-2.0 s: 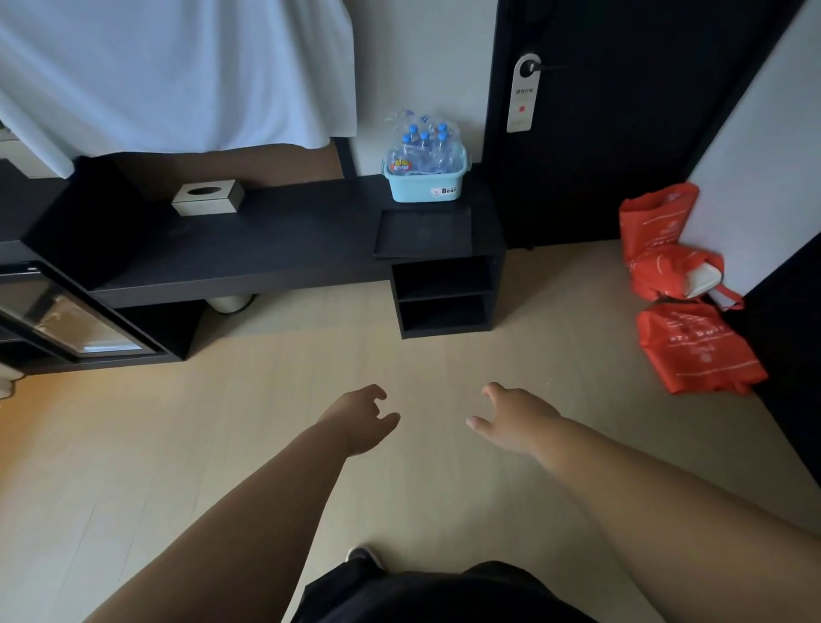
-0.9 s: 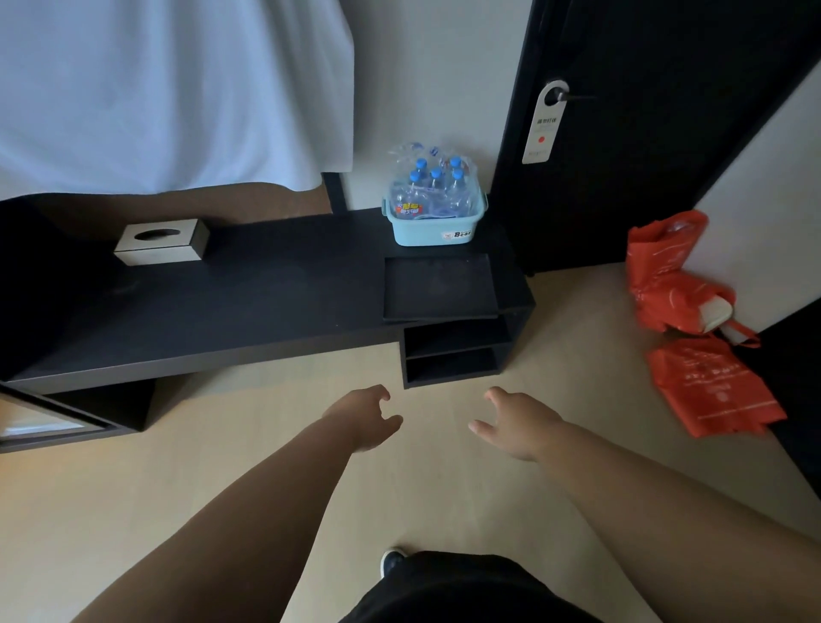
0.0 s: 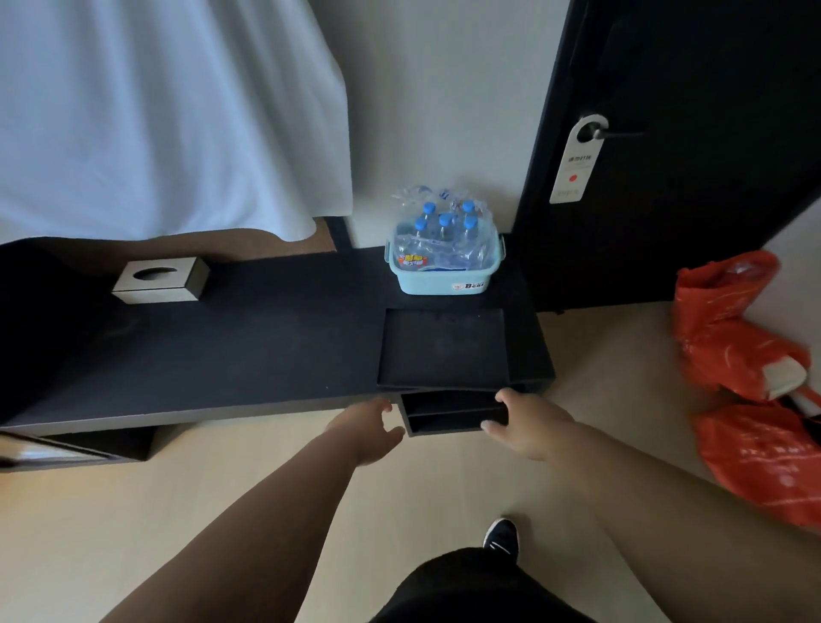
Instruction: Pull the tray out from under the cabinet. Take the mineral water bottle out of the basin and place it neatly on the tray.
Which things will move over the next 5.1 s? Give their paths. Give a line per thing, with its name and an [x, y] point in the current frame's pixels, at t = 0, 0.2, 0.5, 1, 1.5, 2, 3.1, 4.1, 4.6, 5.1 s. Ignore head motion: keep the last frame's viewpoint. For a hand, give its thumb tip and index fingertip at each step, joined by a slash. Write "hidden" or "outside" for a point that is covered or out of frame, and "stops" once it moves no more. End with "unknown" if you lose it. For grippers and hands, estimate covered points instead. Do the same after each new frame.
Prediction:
water bottle with blue cap and label: [419, 249] [419, 249] [419, 249] [419, 249] [419, 249] [419, 249] [419, 249] [423, 227] [427, 199] [419, 223]
water bottle with blue cap and label: [467, 247] [467, 247] [467, 247] [467, 247] [467, 247] [467, 247] [467, 247] [468, 224] [454, 196] [447, 227]
left hand: [402, 426]/[388, 405] [421, 406]/[405, 390] [437, 390]/[420, 377] [444, 348]/[427, 339] [417, 279]/[407, 276] [396, 250]/[394, 250] [419, 221]/[417, 214] [422, 210]/[419, 210] [430, 174]/[415, 174] [427, 201]/[407, 201]
right hand: [483, 419]/[501, 390] [505, 386]/[519, 365] [514, 377]/[523, 357] [505, 340]/[516, 324] [466, 279]/[480, 271] [445, 259]/[460, 258] [467, 222]/[475, 213] [467, 205]/[471, 203] [450, 171]/[464, 169] [431, 198]/[453, 198]

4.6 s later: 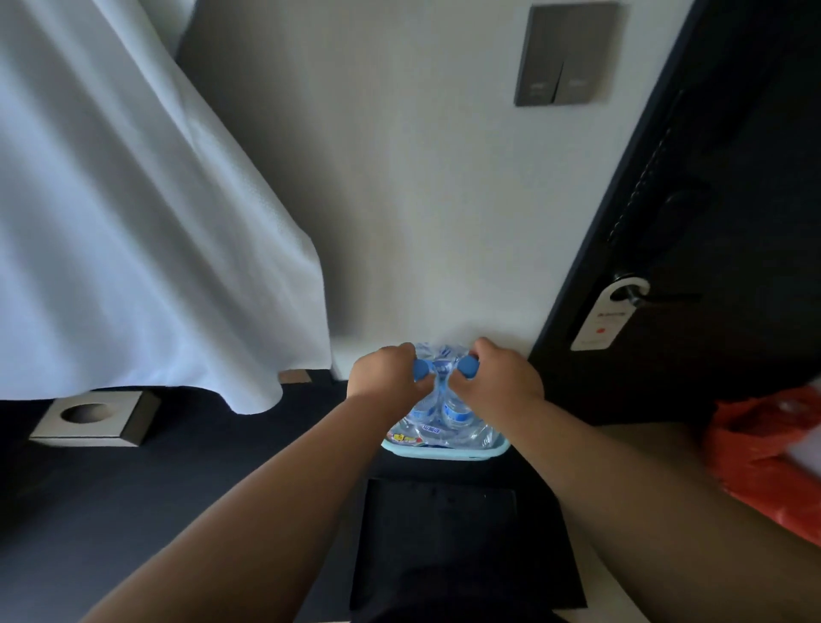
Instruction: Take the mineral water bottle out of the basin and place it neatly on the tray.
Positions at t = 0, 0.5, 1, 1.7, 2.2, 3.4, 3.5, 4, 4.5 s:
water bottle with blue cap and label: [422, 401] [409, 457] [402, 536] [387, 546] [389, 541] [384, 527] stops
water bottle with blue cap and label: [459, 399] [448, 462] [435, 527] [420, 529] [420, 530] [416, 535] stops
left hand: [427, 370]/[408, 367] [421, 423]/[394, 425] [411, 501]/[392, 503] [405, 490]/[389, 491] [395, 481]/[382, 488] [389, 423]/[387, 426] [395, 409]/[393, 411] [415, 370]/[411, 371] [427, 372]/[418, 364]
right hand: [454, 371]/[473, 367] [428, 424]/[458, 420] [423, 494]/[442, 491] [410, 474]/[430, 482] [413, 471]/[427, 487] [446, 432]/[456, 442] [455, 417]/[465, 430] [472, 381]/[481, 391] [466, 368]/[474, 356]

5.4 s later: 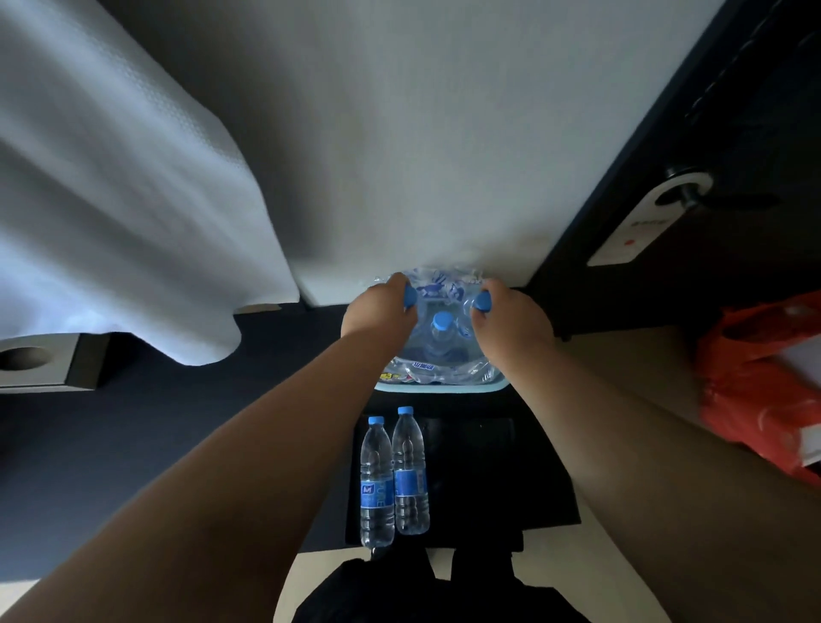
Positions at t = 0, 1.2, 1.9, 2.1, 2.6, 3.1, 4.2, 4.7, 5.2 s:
water bottle with blue cap and label: [412, 319] [429, 426] [444, 483] [444, 478] stops
water bottle with blue cap and label: [476, 321] [474, 436] [478, 488] [478, 482] [474, 479] [477, 472] stops
left hand: [406, 302]/[402, 294] [442, 403]/[427, 391] [448, 443]/[433, 442] [454, 425]/[431, 432] [450, 415]/[431, 436] [426, 431]/[415, 441] [345, 476]/[335, 475] [353, 464]/[344, 476] [349, 466]/[345, 482]
right hand: [479, 303]/[485, 292] [455, 406]/[478, 402] [469, 457]/[478, 452] [464, 435]/[478, 441] [457, 414]/[473, 425] [485, 431]/[490, 432] [505, 460]/[520, 453] [512, 454]/[527, 464] [518, 451]/[527, 464]

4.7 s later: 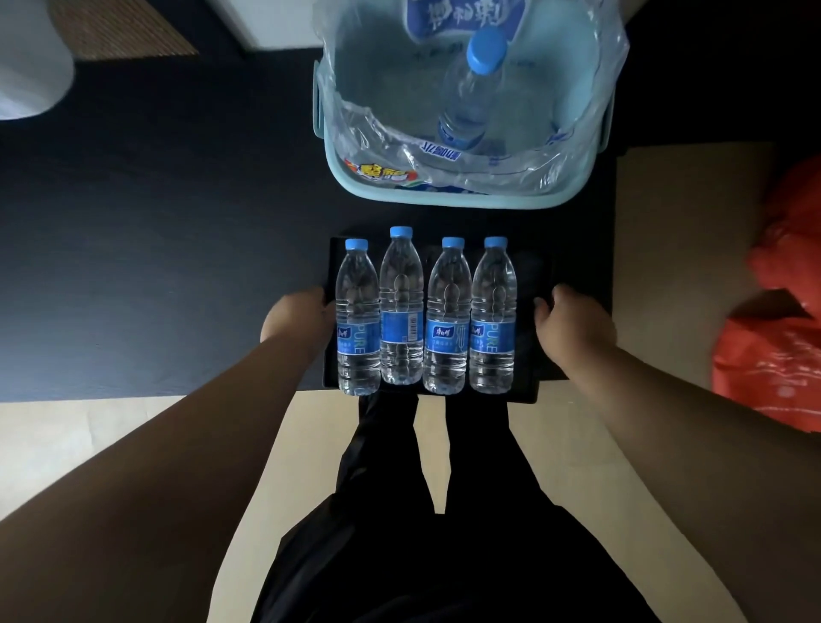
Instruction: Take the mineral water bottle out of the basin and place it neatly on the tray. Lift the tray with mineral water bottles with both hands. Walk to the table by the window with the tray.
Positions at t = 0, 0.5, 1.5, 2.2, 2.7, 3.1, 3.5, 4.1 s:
black rectangular tray: [436, 320] [440, 321] [439, 313] [393, 257] [361, 294] [352, 382] [282, 440] [58, 563]
water bottle with blue cap and label: [358, 319] [359, 322] [295, 348] [61, 325] [2, 478] outside outside outside
water bottle with blue cap and label: [402, 308] [402, 310] [376, 328] [215, 296] [148, 435] outside outside outside
water bottle with blue cap and label: [448, 317] [450, 320] [461, 310] [433, 253] [392, 293] [378, 389] [302, 449] [18, 586]
water bottle with blue cap and label: [493, 317] [495, 320] [531, 309] [544, 254] [515, 277] [498, 364] [406, 420] [62, 557]
left hand: [330, 300]/[320, 315] [325, 304]/[321, 322] [266, 289]/[265, 314] [125, 189]/[136, 254] [51, 284]/[82, 348] [56, 428]/[103, 476] outside/[58, 548] outside
right hand: [542, 298]/[558, 312] [550, 296]/[557, 311] [607, 261]/[602, 274] [625, 174]/[652, 183] [602, 181]/[624, 189] [551, 252]/[586, 262] [443, 295]/[488, 293] [79, 420]/[165, 351]

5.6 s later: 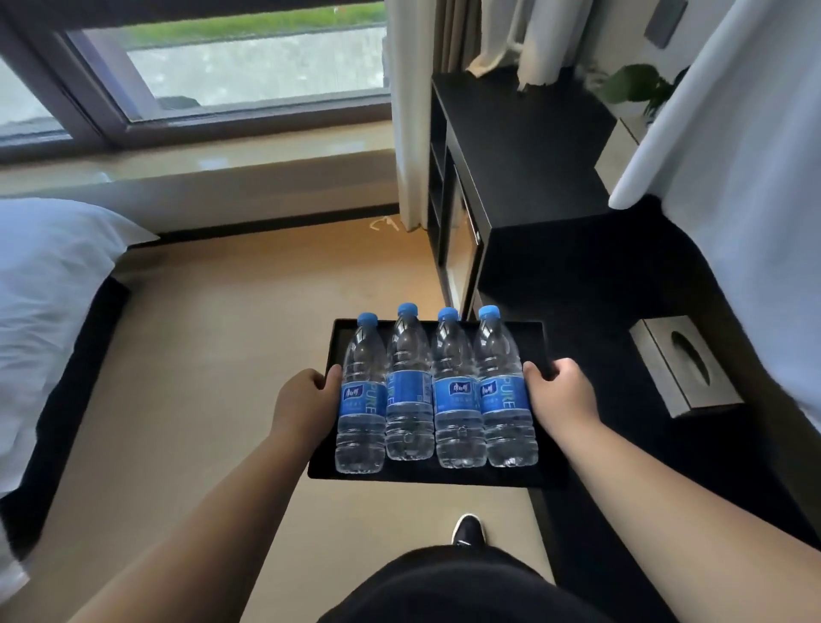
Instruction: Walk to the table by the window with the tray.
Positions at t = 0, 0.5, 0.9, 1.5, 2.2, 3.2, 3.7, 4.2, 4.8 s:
black rectangular tray: [439, 401] [421, 338] [377, 286] [331, 234] [345, 164] [390, 94] [438, 102] [473, 117] [488, 117]
water bottle with blue cap and label: [363, 394] [354, 347] [321, 293] [282, 242] [302, 173] [363, 88] [420, 85] [459, 97] [482, 94]
water bottle with blue cap and label: [409, 383] [393, 328] [355, 277] [312, 227] [329, 159] [384, 87] [438, 93] [476, 108] [494, 108]
water bottle with blue cap and label: [455, 389] [435, 320] [386, 266] [337, 212] [351, 145] [398, 78] [446, 91] [483, 108] [496, 110]
water bottle with blue cap and label: [503, 388] [472, 305] [413, 246] [356, 191] [369, 123] [410, 64] [455, 83] [492, 104] [502, 108]
left hand: [333, 366]/[325, 399] [323, 324]/[319, 355] [293, 272]/[290, 300] [254, 220]/[250, 245] [281, 153]/[278, 176] [358, 72]/[349, 88] [425, 73]/[413, 87] [466, 86]/[452, 98] [494, 89]/[482, 99]
right hand: [527, 362]/[544, 372] [491, 293]/[505, 302] [444, 250]/[458, 261] [396, 202]/[415, 214] [399, 143]/[413, 155] [444, 102]/[448, 110] [487, 123]/[495, 141] [518, 145]/[525, 164] [521, 152]/[516, 164]

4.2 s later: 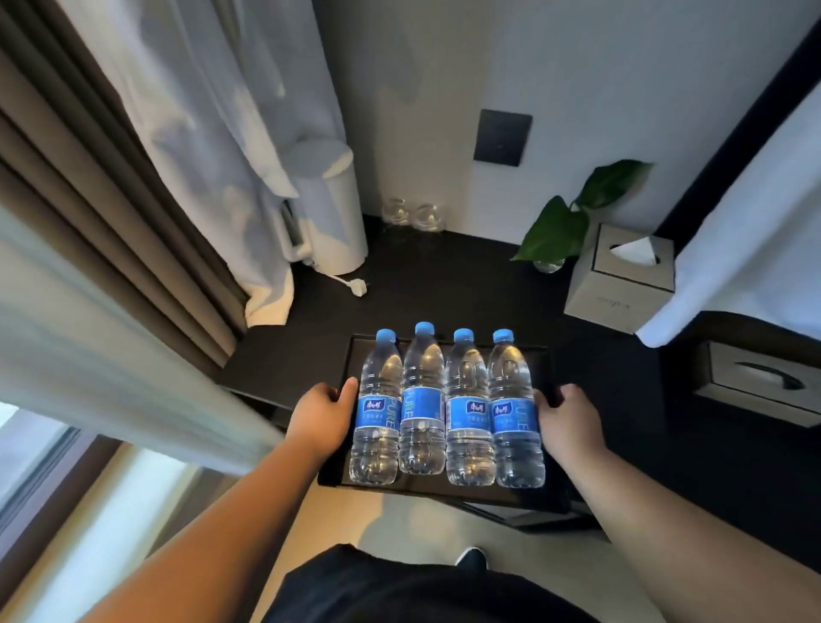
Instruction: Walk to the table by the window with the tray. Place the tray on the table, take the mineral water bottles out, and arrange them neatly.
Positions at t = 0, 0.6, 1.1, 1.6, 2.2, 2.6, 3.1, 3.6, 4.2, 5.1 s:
black rectangular tray: [445, 419] [438, 385] [434, 371] stops
water bottle with blue cap and label: [378, 409] [384, 364] [384, 356] [380, 361] [380, 361] [380, 361] [380, 361] [379, 364] [388, 302] [450, 210]
water bottle with blue cap and label: [423, 399] [425, 367] [423, 359] [418, 363] [418, 363] [418, 363] [418, 363] [417, 372] [425, 316] [481, 221]
water bottle with blue cap and label: [468, 409] [461, 382] [456, 372] stops
water bottle with blue cap and label: [513, 410] [500, 389] [492, 377] stops
left hand: [353, 378]/[342, 406] [371, 335]/[359, 354] [361, 336]/[354, 349] [359, 342]/[352, 348] [377, 312]/[360, 323] [384, 312]/[370, 318] [399, 311]/[382, 319] [413, 308]/[398, 313] [421, 255]/[396, 256] [471, 181]/[454, 175]
right hand: [533, 390]/[551, 394] [527, 386]/[538, 403] [533, 388]/[533, 398] [532, 389]/[533, 401] [520, 353]/[520, 363] [465, 328]/[470, 336] [413, 316]/[436, 311] [425, 316]/[437, 319] [428, 267]/[449, 270] [485, 194]/[501, 198]

